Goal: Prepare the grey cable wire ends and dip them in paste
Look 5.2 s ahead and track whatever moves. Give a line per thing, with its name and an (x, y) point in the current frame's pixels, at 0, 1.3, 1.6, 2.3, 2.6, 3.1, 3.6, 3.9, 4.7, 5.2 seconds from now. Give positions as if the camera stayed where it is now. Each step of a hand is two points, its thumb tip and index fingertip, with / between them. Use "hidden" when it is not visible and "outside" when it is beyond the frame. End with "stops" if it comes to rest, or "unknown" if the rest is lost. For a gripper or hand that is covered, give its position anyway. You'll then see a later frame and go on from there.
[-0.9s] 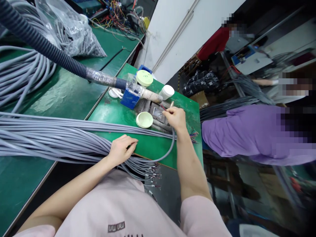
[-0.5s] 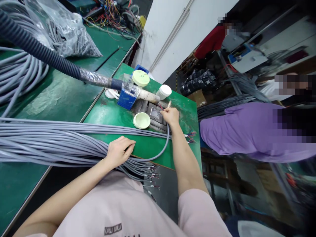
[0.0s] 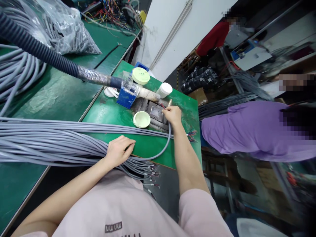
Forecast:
grey cable with stripped wire ends: (165, 147) (161, 168) (159, 161) (157, 187) (154, 192) (152, 182) (145, 175) (176, 183) (167, 148) (175, 138)
left hand: (133, 145)/(136, 143) (150, 149)/(148, 146) (155, 157)/(153, 153) (158, 173)/(158, 175) (157, 176)/(156, 179) (149, 165)/(149, 168) (141, 150)/(143, 150) (143, 153)/(147, 151) (129, 149)/(131, 146) (126, 144)/(129, 141)
right hand: (163, 111)/(163, 112) (150, 150)/(149, 151) (157, 156)/(155, 140) (156, 161)/(155, 162) (160, 153)/(163, 162) (149, 153)/(149, 158) (153, 161)/(147, 158) (158, 152)/(154, 143) (149, 113)/(146, 115) (176, 102)/(172, 104)

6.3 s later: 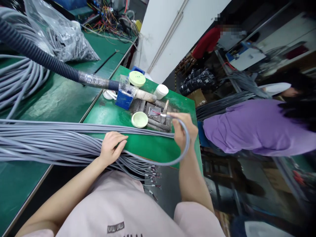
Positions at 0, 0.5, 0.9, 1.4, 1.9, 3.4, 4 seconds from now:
grey cable with stripped wire ends: (182, 156) (146, 173) (146, 176) (146, 176) (143, 131) hidden hidden
left hand: (126, 142)/(130, 139) (148, 159)/(151, 165) (147, 162)/(148, 171) (148, 160)/(149, 169) (132, 130)/(131, 127) (140, 161)/(140, 157) (138, 156)/(136, 157)
right hand: (172, 120)/(167, 115) (150, 181)/(142, 178) (146, 184)/(141, 182) (151, 185)/(143, 181) (172, 187)/(164, 181) (145, 173)/(139, 171) (143, 172)/(137, 169)

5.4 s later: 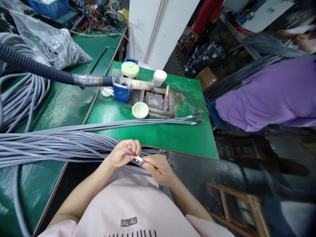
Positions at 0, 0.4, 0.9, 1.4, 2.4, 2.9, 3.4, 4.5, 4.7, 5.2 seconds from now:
grey cable with stripped wire ends: (143, 162) (142, 163) (145, 158) (158, 150) (159, 137) (163, 131) (163, 130) (160, 140) (152, 146) (144, 144)
left hand: (132, 150)/(133, 153) (135, 156)/(131, 156) (138, 150)/(136, 150) (147, 143)/(145, 144) (130, 134)/(132, 134) (130, 133)/(131, 132) (130, 132)/(131, 133) (138, 135)/(138, 129) (142, 134)/(141, 130) (141, 137)/(145, 137)
right hand: (143, 163)/(139, 167) (143, 165)/(135, 167) (144, 161)/(140, 156) (149, 146)/(145, 144) (140, 107)/(142, 112) (158, 97)/(160, 101) (158, 100)/(159, 102) (151, 117)/(156, 127) (142, 129)/(147, 139) (142, 140)/(144, 129)

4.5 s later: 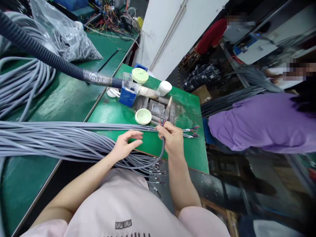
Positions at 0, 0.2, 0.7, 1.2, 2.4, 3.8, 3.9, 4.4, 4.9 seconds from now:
grey cable with stripped wire ends: (163, 150) (155, 154) (147, 152) (149, 168) (144, 169) (170, 139) (170, 139) (167, 137) (166, 121)
left hand: (142, 141)/(142, 135) (146, 141)/(145, 137) (145, 144)/(148, 145) (154, 163)/(154, 166) (143, 158)/(145, 158) (135, 158)/(143, 153) (134, 157)/(142, 152) (132, 154)/(139, 149) (135, 143)/(140, 137)
right hand: (157, 126)/(160, 136) (147, 136)/(151, 147) (146, 147)/(149, 137) (149, 154)/(146, 148) (144, 149)/(144, 151) (155, 110)/(151, 110) (153, 110)/(150, 110) (151, 109)/(148, 110) unknown

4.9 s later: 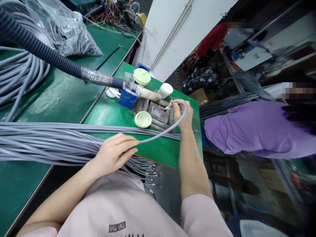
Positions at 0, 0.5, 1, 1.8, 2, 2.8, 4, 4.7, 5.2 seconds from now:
grey cable with stripped wire ends: (169, 130) (163, 123) (182, 167) (146, 177) (145, 178) (146, 174) (150, 170) (161, 150) (164, 147)
left hand: (135, 151)/(141, 144) (137, 143)/(142, 137) (144, 148)/(147, 149) (145, 166)/(144, 176) (145, 167)/(144, 178) (146, 168)/(147, 174) (144, 164)/(139, 164) (135, 147)/(136, 142) (135, 146)/(136, 141)

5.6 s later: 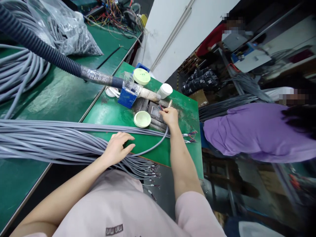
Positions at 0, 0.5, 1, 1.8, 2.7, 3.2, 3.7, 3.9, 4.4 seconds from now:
grey cable with stripped wire ends: (161, 142) (164, 144) (173, 162) (154, 140) hidden hidden hidden hidden hidden
grey cable with stripped wire ends: hidden hidden hidden hidden (155, 179) (152, 180) (163, 172) (162, 167) (161, 159)
left hand: (134, 145)/(135, 140) (133, 144)/(134, 140) (134, 144)/(135, 140) (142, 140)/(140, 138) (157, 171)/(155, 173) (148, 169)/(147, 164) (157, 165)/(153, 164) (156, 162)/(154, 161) (149, 150)/(147, 149)
right hand: (160, 111)/(161, 115) (162, 109)/(162, 117) (170, 133)/(164, 140) (156, 177)/(148, 175) (155, 183)/(148, 184) (151, 183)/(144, 184) (154, 166)/(153, 158) (158, 163)/(155, 158) (154, 150)/(150, 150)

